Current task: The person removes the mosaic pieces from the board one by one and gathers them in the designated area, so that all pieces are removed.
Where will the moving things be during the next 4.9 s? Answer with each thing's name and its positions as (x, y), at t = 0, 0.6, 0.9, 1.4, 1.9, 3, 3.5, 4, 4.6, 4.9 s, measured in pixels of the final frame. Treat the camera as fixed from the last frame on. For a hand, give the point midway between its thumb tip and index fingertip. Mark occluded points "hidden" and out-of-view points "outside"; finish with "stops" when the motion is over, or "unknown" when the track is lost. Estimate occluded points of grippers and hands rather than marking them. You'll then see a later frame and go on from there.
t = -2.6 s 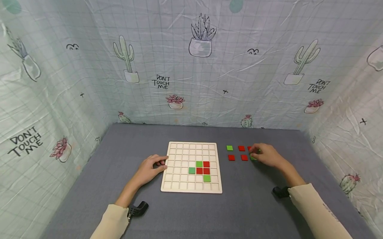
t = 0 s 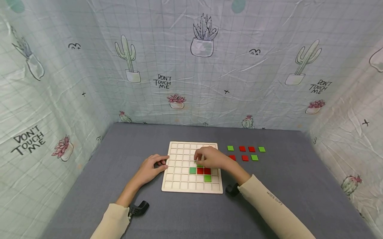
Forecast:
mint green square tile: (193, 171) (193, 171) (193, 171) (192, 170) (193, 170) (200, 164) (208, 159) (219, 156) (238, 154) (248, 154)
right hand: (195, 163) (191, 170) (190, 171) (190, 171) (191, 171) (198, 162) (206, 158) (217, 155) (237, 153) (247, 152)

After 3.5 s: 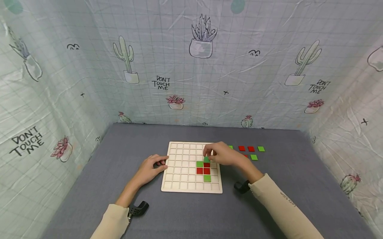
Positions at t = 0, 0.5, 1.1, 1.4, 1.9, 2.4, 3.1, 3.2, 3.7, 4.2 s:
mint green square tile: (207, 159) (219, 156) (237, 154) (248, 154) (261, 155) (265, 157) stops
right hand: (205, 159) (217, 155) (237, 153) (246, 153) (260, 152) (264, 155) (263, 157) stops

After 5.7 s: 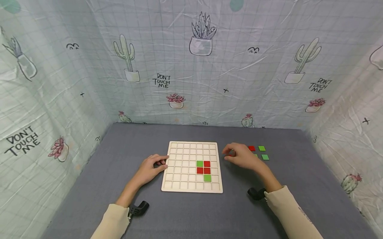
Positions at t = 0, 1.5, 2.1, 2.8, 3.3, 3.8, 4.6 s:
red square tile: (207, 164) (207, 163) (217, 162) (231, 164) (233, 166) stops
right hand: (223, 157) (205, 163) (216, 161) (231, 163) (233, 165) stops

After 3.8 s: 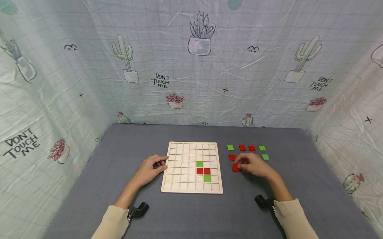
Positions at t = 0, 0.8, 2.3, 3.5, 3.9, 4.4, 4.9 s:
right hand: (236, 166) (235, 167) (234, 167) (210, 166) (205, 170) stops

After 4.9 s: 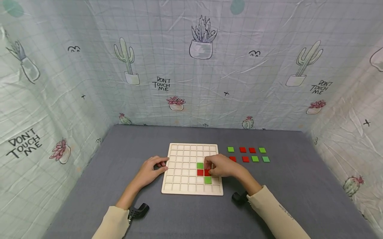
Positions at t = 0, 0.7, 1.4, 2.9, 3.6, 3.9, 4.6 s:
red square tile: (208, 173) (211, 170) (225, 167) (235, 165) (249, 163) (250, 168) (249, 169)
right hand: (207, 171) (211, 169) (224, 167) (235, 164) (249, 161) (249, 165) (248, 167)

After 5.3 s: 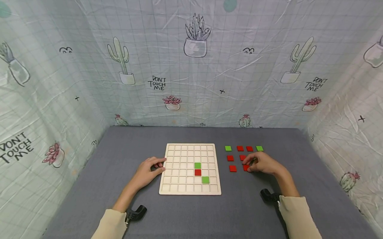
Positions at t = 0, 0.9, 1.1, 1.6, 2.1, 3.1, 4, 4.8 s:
right hand: (245, 168) (244, 167) (242, 166) (239, 164) (235, 165) (226, 170) (209, 171) (198, 166)

